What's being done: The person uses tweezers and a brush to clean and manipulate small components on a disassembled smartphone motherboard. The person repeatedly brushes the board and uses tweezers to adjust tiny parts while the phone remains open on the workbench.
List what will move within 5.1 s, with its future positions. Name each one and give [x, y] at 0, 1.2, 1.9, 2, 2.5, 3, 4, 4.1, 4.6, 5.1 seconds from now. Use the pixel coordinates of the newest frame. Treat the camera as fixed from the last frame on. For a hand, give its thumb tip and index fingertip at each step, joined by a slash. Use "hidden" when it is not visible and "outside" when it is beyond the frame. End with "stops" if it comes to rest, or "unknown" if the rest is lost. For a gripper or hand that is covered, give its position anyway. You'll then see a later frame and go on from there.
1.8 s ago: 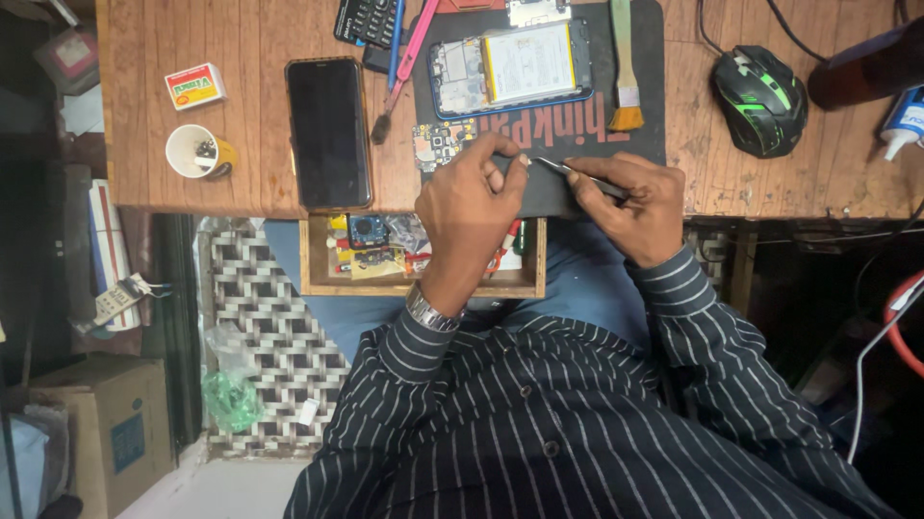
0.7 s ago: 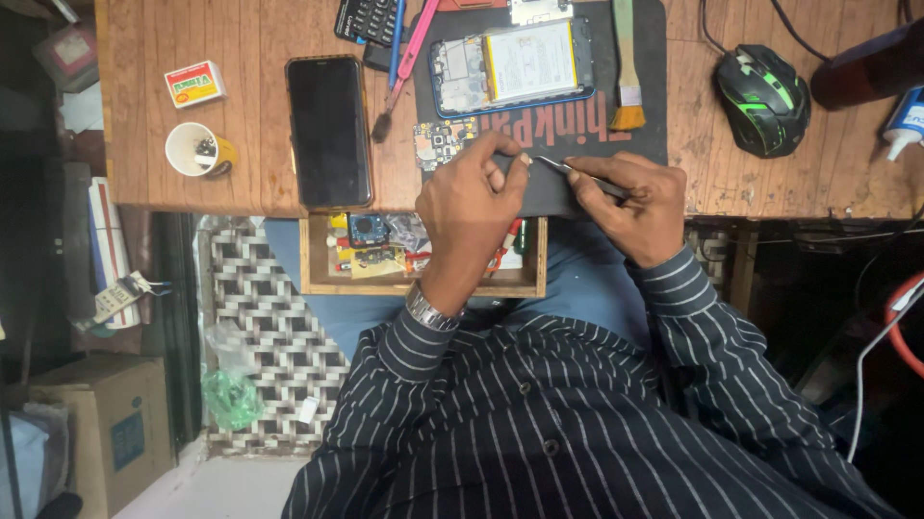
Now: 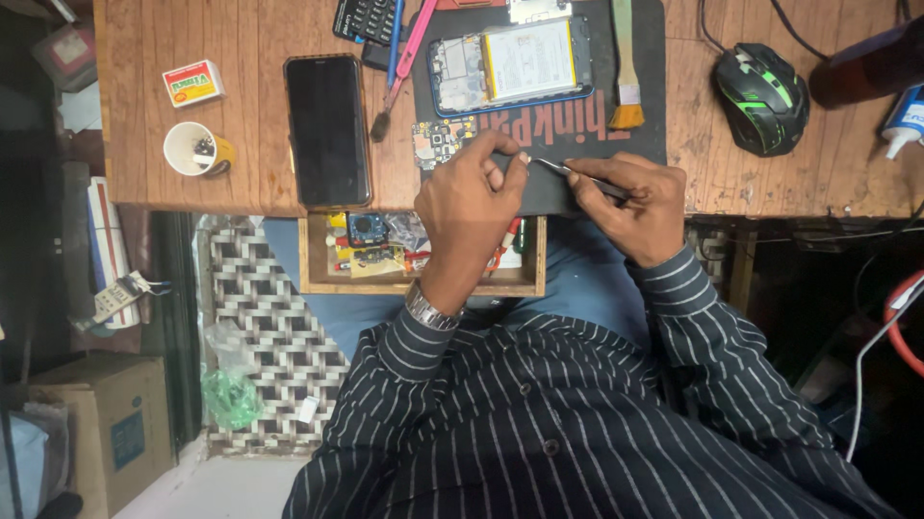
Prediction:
metal tweezers: [580, 177] [589, 167] [592, 162] [594, 160] [606, 154] [603, 154] [581, 181] stops
tiny gold flex-cable component: [523, 157] [521, 154] [523, 154] [523, 154] [517, 161] [511, 169] stops
left hand: [522, 161]/[511, 154] [516, 168]/[509, 162] [499, 156]/[499, 148] [494, 160]/[507, 135] [509, 170]/[529, 156] [524, 176]/[517, 162] stops
right hand: [578, 177]/[574, 159] [582, 167]/[582, 151] [587, 163]/[588, 143] [588, 161]/[588, 140] [601, 155]/[599, 134] [597, 156]/[595, 136] [570, 188]/[569, 167] stops

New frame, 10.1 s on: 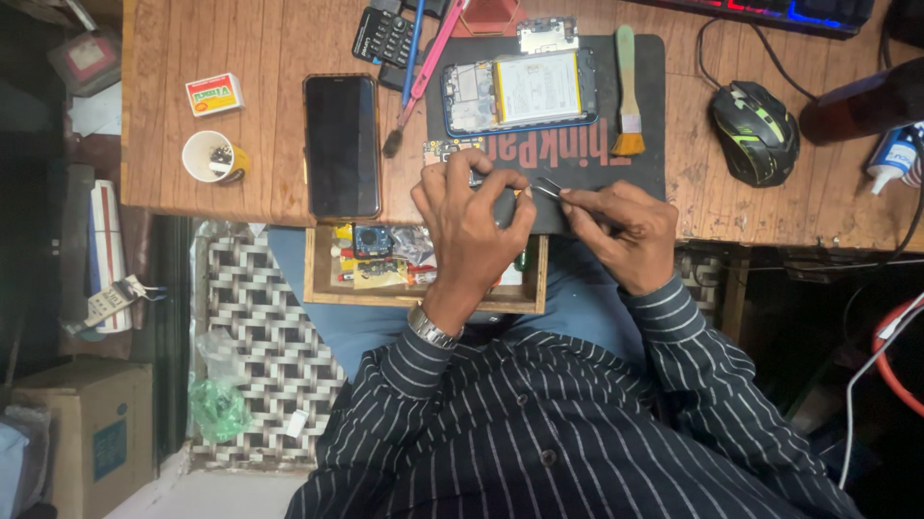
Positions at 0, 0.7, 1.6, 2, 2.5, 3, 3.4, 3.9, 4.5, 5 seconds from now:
metal tweezers: [576, 202] [576, 202] [575, 204] [575, 204] [576, 203] [576, 203] [576, 204] [590, 195] [599, 168] [600, 169]
right hand: [570, 209]/[569, 188] [569, 208]/[568, 188] [569, 209]/[568, 189] [570, 208]/[568, 188] [570, 208]/[568, 188] [569, 209]/[568, 189] [569, 210]/[568, 190] [578, 196]/[580, 175] [608, 180]/[616, 163] [630, 125]/[648, 103]

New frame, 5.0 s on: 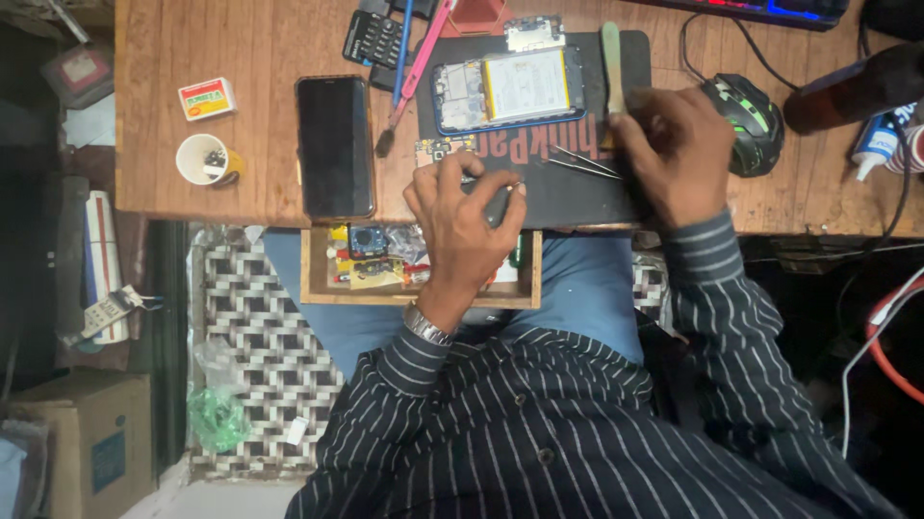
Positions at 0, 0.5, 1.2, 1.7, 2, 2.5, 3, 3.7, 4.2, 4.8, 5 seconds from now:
paintbrush with pale green handle: [615, 88] [664, 67] [559, 160] [548, 172] [543, 173] [527, 177] [523, 178] [547, 173] [558, 160] [551, 176] [575, 161]
left hand: [520, 193]/[514, 182] [519, 206]/[515, 184] [517, 214]/[516, 192] [515, 209]/[515, 189] [513, 208]/[511, 189] [513, 205]/[512, 188] [511, 203]/[507, 188] [515, 207]/[513, 188] [521, 210]/[515, 188] stops
right hand: [623, 122]/[639, 100] [645, 98]/[666, 89] [551, 175]/[547, 164] [558, 183]/[546, 171] [562, 188]/[546, 171] [550, 191]/[544, 175] [531, 193]/[527, 172] [537, 189]/[533, 179] [543, 187]/[541, 173] [553, 188]/[546, 178] [556, 177]/[549, 169]

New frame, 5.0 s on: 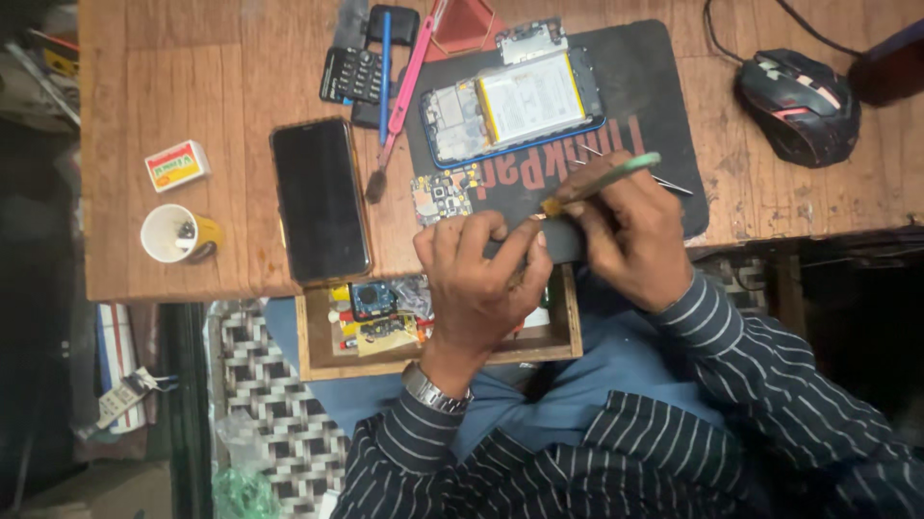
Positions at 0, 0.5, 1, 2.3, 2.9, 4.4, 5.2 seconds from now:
paintbrush with pale green handle: [593, 180] [576, 183] [563, 184] [557, 199] [564, 197] [565, 197] [574, 204]

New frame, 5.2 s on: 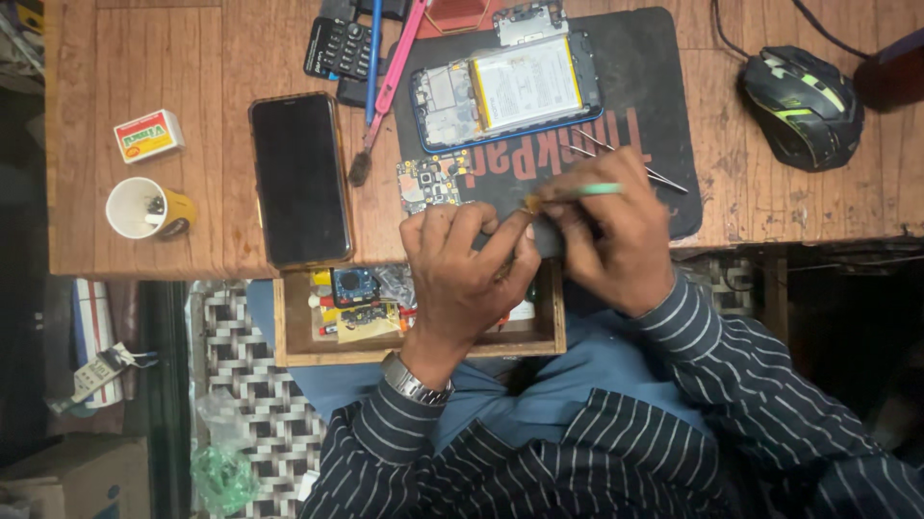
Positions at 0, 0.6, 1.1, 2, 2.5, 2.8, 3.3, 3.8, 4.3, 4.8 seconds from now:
metal tweezers: [630, 163] [630, 163] [630, 163] [676, 111] [618, 135] [606, 133] [610, 171] [625, 177] [629, 194] [615, 200]
paintbrush with pale green handle: [567, 195] [609, 165] [688, 53] [663, 74] stops
right hand: [556, 205]/[551, 192] [579, 181]/[581, 169] [715, 97]/[719, 69] [690, 142]/[705, 133] [633, 169]/[618, 146] [607, 179]/[605, 111] [607, 186]/[613, 165] [615, 188]/[616, 167] [620, 201]/[621, 183] [611, 206]/[610, 189]

